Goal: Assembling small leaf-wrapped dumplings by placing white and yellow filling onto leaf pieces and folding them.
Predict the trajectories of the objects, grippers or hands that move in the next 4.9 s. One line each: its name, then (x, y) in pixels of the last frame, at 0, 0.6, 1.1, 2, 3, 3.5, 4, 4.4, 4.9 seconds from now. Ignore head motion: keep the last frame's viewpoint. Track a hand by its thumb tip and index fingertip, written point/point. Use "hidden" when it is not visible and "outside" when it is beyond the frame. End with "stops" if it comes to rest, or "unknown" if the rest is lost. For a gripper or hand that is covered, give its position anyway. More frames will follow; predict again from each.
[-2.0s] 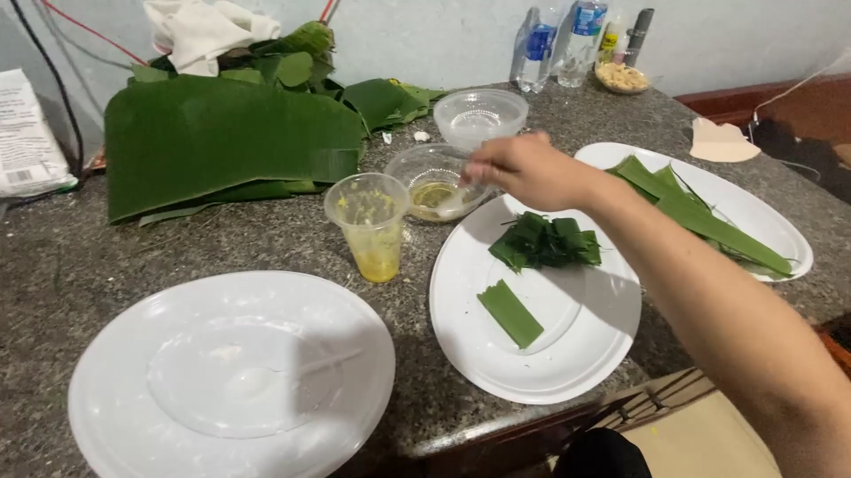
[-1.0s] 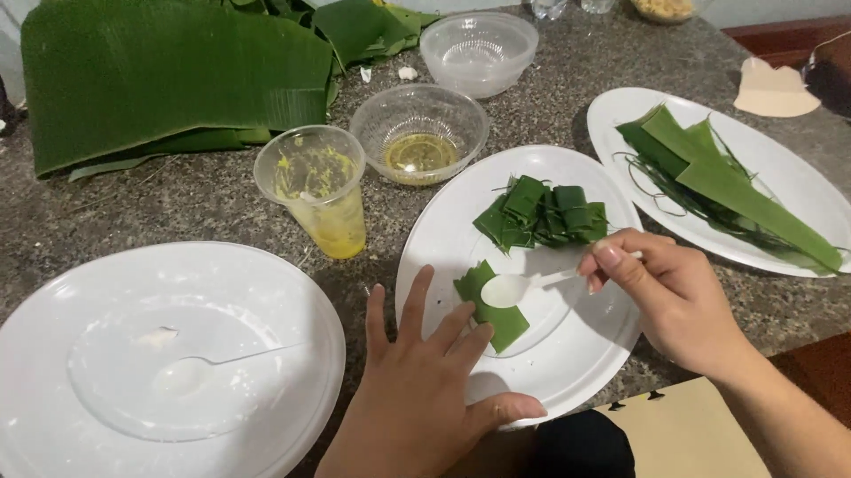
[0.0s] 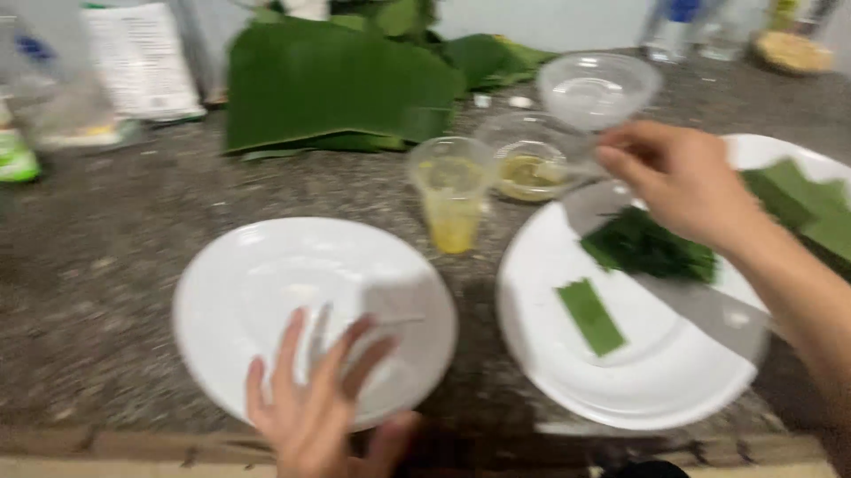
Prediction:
small white plastic spoon: (580, 169) (534, 180) stops
translucent white plastic spoon: (379, 323) (301, 314) (281, 278) (331, 305) (305, 348) (302, 319) (312, 313) (320, 308) (350, 320)
left hand: (413, 415)/(389, 343) (236, 331)/(231, 304) (269, 295)/(274, 292) (233, 309)/(257, 271) (232, 384)/(243, 335) (248, 377)/(246, 320) (295, 369)/(304, 322) (282, 355)/(282, 307) (303, 337)/(297, 336)
right hand: (610, 147)/(604, 149) (320, 325)/(326, 315) (333, 264)/(289, 260) (346, 313)/(336, 297) (353, 335)/(295, 340) (348, 313)/(333, 335) (365, 319)/(322, 312) (348, 325)/(313, 307) (352, 326)/(325, 333)

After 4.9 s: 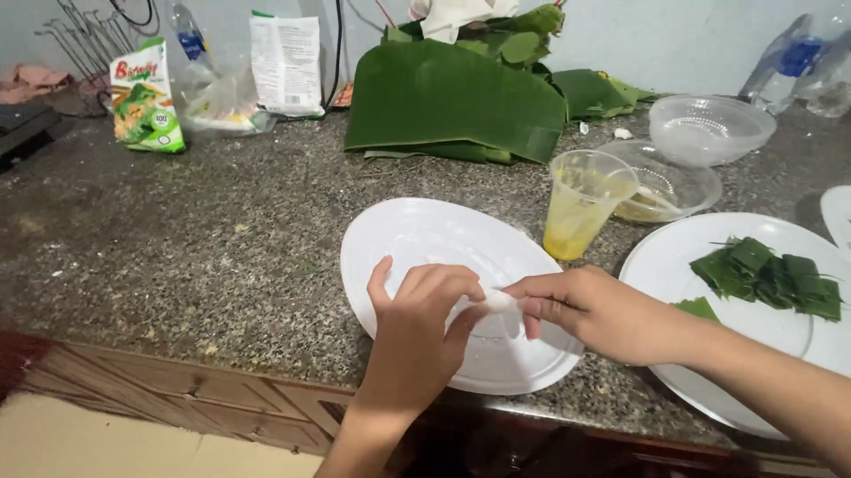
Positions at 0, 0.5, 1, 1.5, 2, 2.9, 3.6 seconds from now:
translucent white plastic spoon: (505, 301) (494, 308) (488, 301) (629, 314) (482, 311) stops
small white dough disc: (489, 295) (496, 305) (504, 291) (723, 310) (701, 327) stops
left hand: (482, 305)/(480, 302) (486, 298)/(494, 304) (513, 293)/(518, 293) (728, 316)/(726, 299) (749, 396)/(731, 371) (744, 394)/(728, 374) (576, 286)/(590, 253)
right hand: (520, 304)/(485, 309) (529, 306)/(499, 323) (543, 288)/(507, 285) (762, 312)/(749, 306) (739, 340)/(730, 324) (755, 354)/(742, 350) (780, 301)/(755, 284)

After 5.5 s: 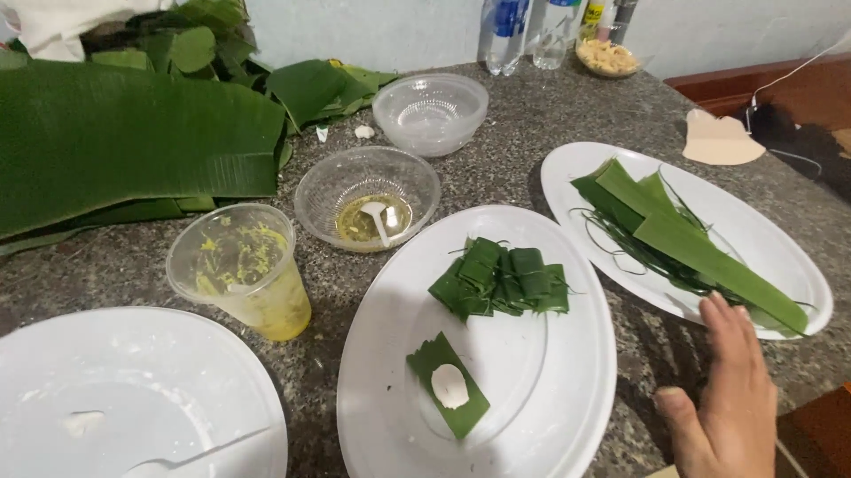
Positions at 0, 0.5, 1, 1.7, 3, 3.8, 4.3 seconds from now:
right hand: (671, 388)/(711, 303) (656, 377)/(703, 296) (666, 401)/(705, 315) outside (679, 253)/(672, 227) (525, 169)/(501, 144) (690, 173)/(670, 173)

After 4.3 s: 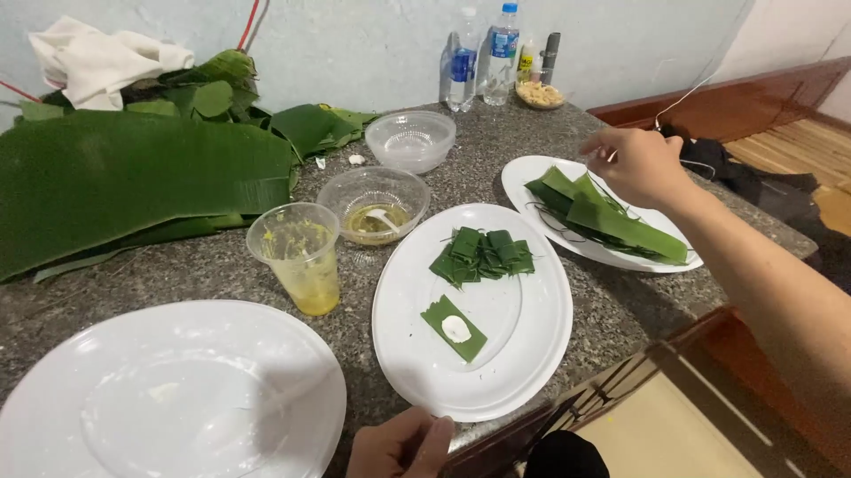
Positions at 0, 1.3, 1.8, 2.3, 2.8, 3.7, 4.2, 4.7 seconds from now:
white plastic spoon with yellow stain: hidden hidden hidden (308, 288) (319, 299) (499, 294) stops
clear plastic cup of yellow filling: (299, 259) (317, 272) (332, 276) (335, 302) (338, 301) (296, 261) stops
left hand: (449, 422)/(427, 462) (329, 356)/(277, 209) (332, 340)/(311, 228) (341, 360)/(311, 256) (342, 355)/(314, 257) (449, 369)/(459, 309) (437, 366)/(448, 332) (434, 368)/(447, 339)
right hand: (593, 157)/(583, 160) (338, 322)/(335, 307) (331, 324)/(341, 322) (333, 299)/(329, 304) (341, 305)/(335, 304) (549, 262)/(534, 267) stops

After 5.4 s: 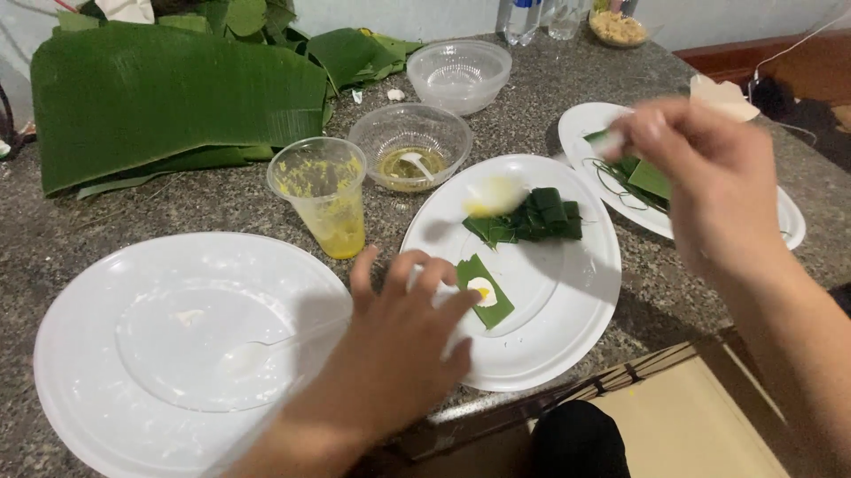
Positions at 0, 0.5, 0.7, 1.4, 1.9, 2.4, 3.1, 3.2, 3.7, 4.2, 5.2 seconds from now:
white plastic spoon with yellow stain: (521, 182) hidden hidden hidden hidden hidden hidden hidden hidden (352, 192) (352, 192)
small rectangular banana leaf piece: (483, 292) (483, 292) (483, 292) (530, 271) (578, 311) (572, 313) (570, 306) (571, 307) (568, 298) (570, 308) (568, 314)
small white dough disc: (483, 292) (483, 292) (483, 292) (525, 272) (567, 304) (566, 312) stops
left hand: (463, 345)/(473, 301) (432, 344)/(427, 307) (446, 298)/(444, 269) (523, 282)/(527, 256) (540, 284)/(571, 278) (566, 302)/(567, 278) (575, 340)/(570, 301) (575, 336)/(571, 300) (569, 328)/(567, 290) (555, 317)/(546, 289) (551, 324)/(550, 302)
right hand: (637, 122)/(618, 128) (419, 194)/(435, 214) (499, 258)/(496, 261) (546, 247)/(528, 232) (606, 290)/(588, 280) (606, 307)/(587, 296) (573, 278)/(549, 266) (573, 283)/(551, 266) (573, 345)/(593, 253) (588, 322)/(569, 301) (607, 285)/(588, 226)

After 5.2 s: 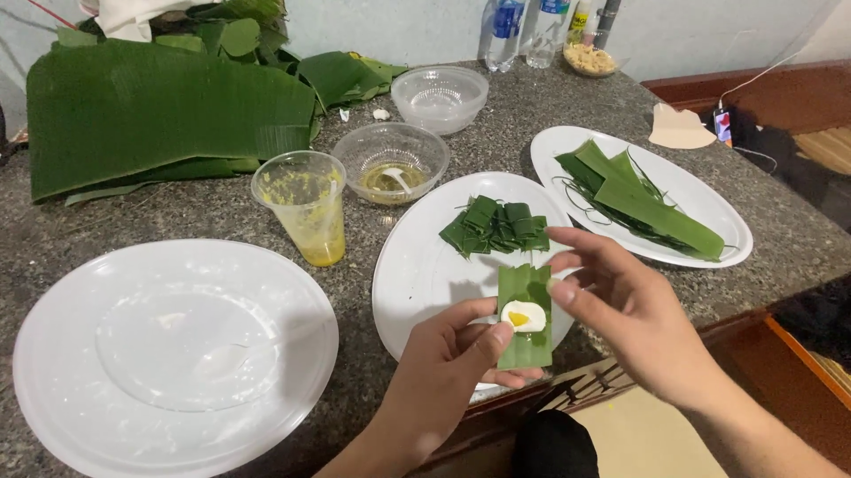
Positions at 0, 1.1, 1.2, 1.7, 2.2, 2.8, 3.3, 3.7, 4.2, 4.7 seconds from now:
small rectangular banana leaf piece: (524, 317) (525, 332) (530, 332) (545, 335) (540, 320) (522, 313) (497, 297) (505, 295) (519, 293) (563, 323)
thin banana leaf tie strip: hidden hidden hidden hidden hidden hidden (592, 213) (593, 226) (591, 283) (560, 319)
left hand: (507, 325)/(511, 307) (517, 327)/(524, 315) (521, 328)/(531, 316) (534, 319)/(536, 322) (546, 329)/(542, 313) (520, 320)/(524, 318) (494, 307)/(498, 304) (505, 303)/(508, 303) (518, 301)/(520, 309) (557, 333)/(562, 300)
right hand: (559, 291)/(546, 238) (558, 330)/(544, 311) (555, 332)/(540, 297) (565, 320)/(554, 323) (558, 322)/(551, 316) (577, 274)/(561, 271) (594, 220)/(593, 223) (599, 236)/(603, 237) (617, 287)/(596, 278) (569, 289)/(563, 314)

